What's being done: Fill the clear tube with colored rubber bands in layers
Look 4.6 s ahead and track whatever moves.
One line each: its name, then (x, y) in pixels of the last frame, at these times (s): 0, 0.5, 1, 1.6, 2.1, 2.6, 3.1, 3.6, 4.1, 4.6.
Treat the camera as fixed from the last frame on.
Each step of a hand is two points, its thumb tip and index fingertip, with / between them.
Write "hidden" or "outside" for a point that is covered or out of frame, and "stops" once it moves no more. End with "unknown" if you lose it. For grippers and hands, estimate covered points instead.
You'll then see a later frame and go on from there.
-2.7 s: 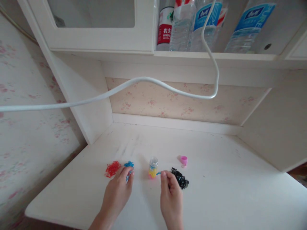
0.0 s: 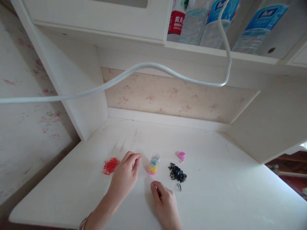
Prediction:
blue rubber band: hidden (127, 175) (126, 178) (161, 156) (155, 155) hidden hidden hidden hidden hidden
blue rubber band: hidden (117, 171) (117, 171) (118, 175) (118, 175) (139, 168) (155, 157) hidden hidden hidden
left hand: (139, 159)/(141, 158) (110, 184)/(114, 176) (116, 176)/(116, 171) (116, 178)/(116, 177) (114, 180)/(115, 178) (134, 171)/(136, 168) (154, 157)/(156, 155) (132, 182)/(133, 179) (122, 178)/(122, 175) (121, 178)/(122, 177)
right hand: (153, 185)/(149, 189) (133, 178)/(132, 181) (132, 178)/(130, 181) (165, 155)/(163, 157) (158, 155)/(157, 157) (163, 180)/(160, 183) (160, 188)/(156, 192) (158, 189)/(154, 192) (140, 187)/(137, 185) (130, 178)/(127, 179)

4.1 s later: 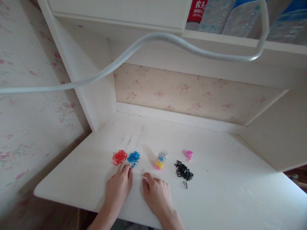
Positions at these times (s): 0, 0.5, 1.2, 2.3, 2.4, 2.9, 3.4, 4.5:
blue rubber band: (134, 165) (133, 168) (138, 168) (165, 153) (165, 153) hidden hidden hidden
blue rubber band: hidden hidden (132, 167) (131, 166) (131, 166) (131, 165) (159, 154) hidden
left hand: (130, 170)/(130, 167) (130, 170)/(130, 169) (129, 169)/(130, 167) (129, 169)/(130, 168) (128, 169)/(129, 167) (128, 169)/(129, 167) (155, 154)/(157, 153) (130, 170)/(131, 166)
right hand: (148, 180)/(144, 178) (138, 170)/(135, 171) (142, 173)/(138, 173) (171, 153)/(166, 152) (170, 153)/(165, 152) (170, 153)/(166, 156) (167, 173)/(162, 173) (149, 181)/(144, 176)

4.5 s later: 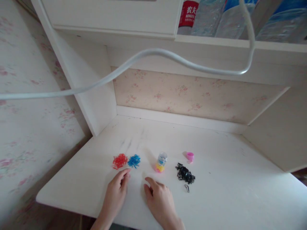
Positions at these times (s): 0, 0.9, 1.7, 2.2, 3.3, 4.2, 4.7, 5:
blue rubber band: hidden (139, 167) (167, 152) hidden hidden hidden hidden hidden
blue rubber band: hidden hidden (136, 166) (138, 166) (163, 155) hidden hidden hidden
left hand: (129, 174)/(131, 170) (130, 176)/(128, 173) (134, 168)/(135, 167) (137, 167)/(138, 169) (162, 150)/(162, 151) (139, 178)/(140, 177) (128, 177)/(126, 175) (128, 179)/(127, 177)
right hand: (149, 185)/(144, 180) (145, 168)/(142, 171) (172, 153)/(170, 155) (167, 153)/(167, 160) (170, 182)/(166, 188) (159, 185)/(155, 191) (134, 169)/(134, 171) (135, 167)/(134, 170)

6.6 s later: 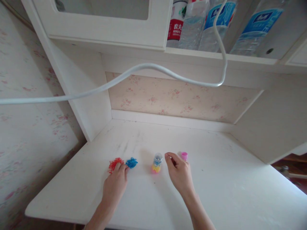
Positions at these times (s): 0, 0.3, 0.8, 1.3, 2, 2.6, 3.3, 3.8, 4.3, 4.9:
blue rubber band: hidden (137, 168) (155, 158) (160, 155) (160, 158) hidden hidden hidden hidden hidden
blue rubber band: hidden hidden hidden hidden hidden hidden hidden (139, 165) (156, 156) hidden
left hand: (126, 168)/(126, 169) (134, 165)/(135, 166) (152, 157)/(151, 159) (157, 152)/(156, 153) (158, 155)/(158, 156) (138, 178)/(140, 175) (119, 182)/(123, 179) (122, 181)/(125, 178) (126, 173)/(127, 173) (123, 170)/(124, 169)
right hand: (168, 156)/(164, 158) (169, 171)/(165, 173) (167, 185)/(163, 189) (167, 184)/(163, 188) (167, 184)/(163, 188) (164, 186)/(160, 190) (126, 167)/(127, 162) (135, 169)/(134, 170) (156, 157)/(155, 154) (162, 156)/(162, 152)

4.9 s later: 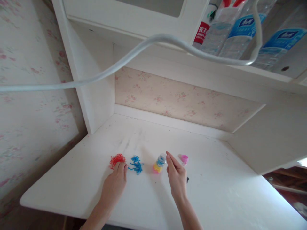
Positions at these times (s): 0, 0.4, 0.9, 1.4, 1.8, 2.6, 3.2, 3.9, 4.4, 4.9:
blue rubber band: (130, 169) (128, 164) (144, 160) (166, 157) hidden hidden hidden hidden hidden hidden
blue rubber band: hidden hidden hidden hidden hidden hidden (145, 167) (166, 158) hidden hidden
left hand: (126, 166)/(126, 166) (125, 166)/(125, 163) (143, 163)/(143, 162) (163, 156)/(163, 155) (154, 157)/(154, 157) (130, 173)/(131, 167) (133, 177)/(134, 175) (132, 175)/(133, 173) (131, 175)/(132, 176) (129, 177)/(131, 176)
right hand: (168, 157)/(166, 153) (166, 179)/(163, 178) (164, 184)/(158, 185) (164, 185)/(157, 188) (162, 185)/(155, 188) (144, 172)/(141, 174) (150, 169)/(146, 172) (170, 159)/(165, 160) (169, 156)/(165, 157) (169, 178)/(165, 177)

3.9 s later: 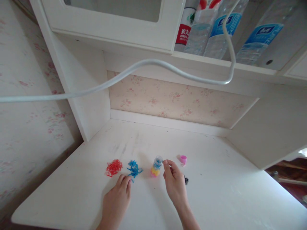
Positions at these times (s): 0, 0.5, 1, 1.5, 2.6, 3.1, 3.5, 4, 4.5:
blue rubber band: (132, 180) (131, 181) (129, 181) (131, 180) (163, 158) hidden hidden hidden hidden
blue rubber band: hidden hidden hidden hidden hidden hidden (132, 181) (148, 177) (161, 157)
left hand: (128, 182)/(130, 179) (127, 182)/(129, 182) (125, 184)/(128, 183) (126, 182)/(128, 184) (161, 160)/(160, 161) (145, 172)/(145, 171) (121, 184)/(122, 181) (122, 183)/(125, 181) (128, 175)/(129, 173)
right hand: (165, 162)/(161, 163) (164, 159)/(161, 160) (165, 181)/(163, 181) (145, 199)/(141, 206) (149, 200)/(144, 204) (148, 200)/(145, 205) (135, 189)/(134, 186) (153, 176)/(149, 178) (165, 158)/(164, 159)

